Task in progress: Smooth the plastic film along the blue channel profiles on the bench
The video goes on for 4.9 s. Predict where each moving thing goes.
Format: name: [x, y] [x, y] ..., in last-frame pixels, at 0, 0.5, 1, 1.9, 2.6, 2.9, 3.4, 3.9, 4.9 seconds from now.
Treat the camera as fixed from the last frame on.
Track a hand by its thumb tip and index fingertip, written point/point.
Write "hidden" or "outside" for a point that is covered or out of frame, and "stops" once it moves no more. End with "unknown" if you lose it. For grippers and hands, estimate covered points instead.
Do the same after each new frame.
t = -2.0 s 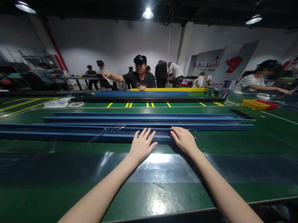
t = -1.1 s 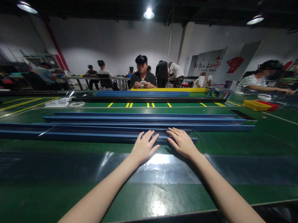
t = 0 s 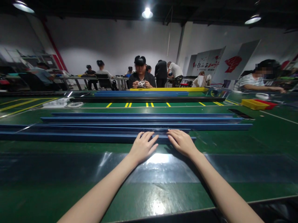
left hand: [157, 144]/[158, 137] [151, 137]/[148, 136] [158, 145]/[159, 137] [155, 140]/[154, 132] [151, 136]/[147, 136] [155, 141]/[155, 134] [156, 141]/[155, 137] [155, 142]/[156, 135] [153, 139]/[149, 137]
right hand: [169, 136]/[167, 135] [181, 128]/[183, 134] [169, 137]/[167, 134] [169, 137]/[166, 132] [180, 129]/[178, 131] [176, 131]/[176, 133] [176, 131]/[174, 132] [175, 131]/[174, 133] [182, 128]/[180, 128]

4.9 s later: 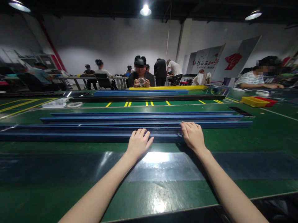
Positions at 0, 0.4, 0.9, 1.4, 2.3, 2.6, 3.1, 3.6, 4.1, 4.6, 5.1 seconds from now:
clear plastic film strip: [96, 131] [96, 131] [99, 130] [102, 131] stops
left hand: [153, 138]/[149, 136] [155, 140]/[154, 134] [162, 144]/[163, 136] [173, 141]/[173, 136] [170, 141]/[172, 136] [170, 142]/[172, 136] [170, 142]/[169, 136] [170, 142]/[169, 138] [170, 141]/[168, 139] stops
right hand: [182, 127]/[180, 127] [197, 122]/[188, 128] [193, 123]/[187, 128] [194, 125]/[189, 130] [191, 129]/[194, 136] [190, 132]/[193, 137] [192, 130]/[195, 136] [192, 132]/[194, 135] stops

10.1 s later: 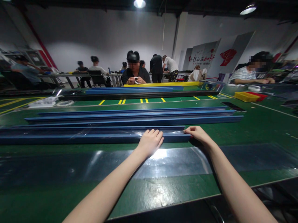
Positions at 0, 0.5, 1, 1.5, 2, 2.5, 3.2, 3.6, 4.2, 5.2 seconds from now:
long blue channel profile: [90, 137] [90, 137] [90, 137] [90, 137] [90, 137] [90, 137] [90, 137] [90, 137] [89, 137] [82, 136]
clear plastic film strip: [92, 131] [92, 131] [92, 132] [91, 132] [91, 132] [92, 132] [92, 132] [91, 131] [92, 132] [85, 131]
right hand: [184, 131]/[186, 134] [183, 131]/[186, 134] [183, 131]/[186, 134] [184, 132]/[185, 135] [181, 132]/[185, 136] [182, 131]/[185, 135] [182, 131]/[185, 135] [186, 125]/[186, 132] [181, 127]/[188, 135] [169, 126]/[173, 133]

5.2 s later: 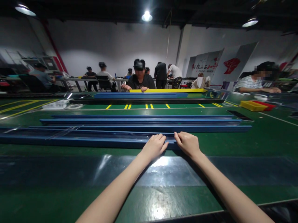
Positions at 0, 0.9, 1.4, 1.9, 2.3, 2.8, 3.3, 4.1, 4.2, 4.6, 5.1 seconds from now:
long blue channel profile: [93, 140] [88, 140] [89, 140] [90, 140] [94, 141] [95, 141] [96, 141] [99, 141] stops
clear plastic film strip: [95, 135] [91, 135] [92, 135] [93, 135] [97, 136] [98, 136] [99, 136] [101, 137] stops
left hand: [168, 144]/[165, 143] [154, 148]/[150, 142] [155, 148]/[149, 142] [155, 148]/[150, 140] [154, 148]/[150, 142] stops
right hand: [176, 134]/[179, 141] [172, 134]/[174, 141] [172, 134]/[175, 141] [174, 134]/[178, 141] [181, 133]/[184, 141] [179, 134]/[183, 140] [176, 134]/[179, 140] [182, 133]/[185, 140] stops

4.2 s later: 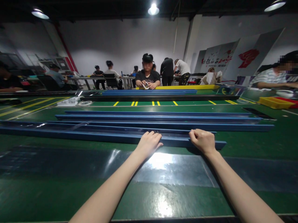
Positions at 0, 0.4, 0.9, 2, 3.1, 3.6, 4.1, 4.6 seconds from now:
long blue channel profile: [108, 136] [108, 136] [108, 137] [108, 136] [109, 136] [110, 137] [116, 137] [118, 136]
clear plastic film strip: [110, 132] [111, 132] [110, 132] [110, 131] [112, 131] [112, 132] [118, 132] [120, 131]
right hand: [191, 131]/[194, 138] [191, 131]/[194, 138] [191, 131]/[194, 139] [190, 131]/[192, 138] [177, 132]/[180, 138] [176, 131]/[179, 137] [191, 131]/[193, 139] [193, 131]/[197, 138]

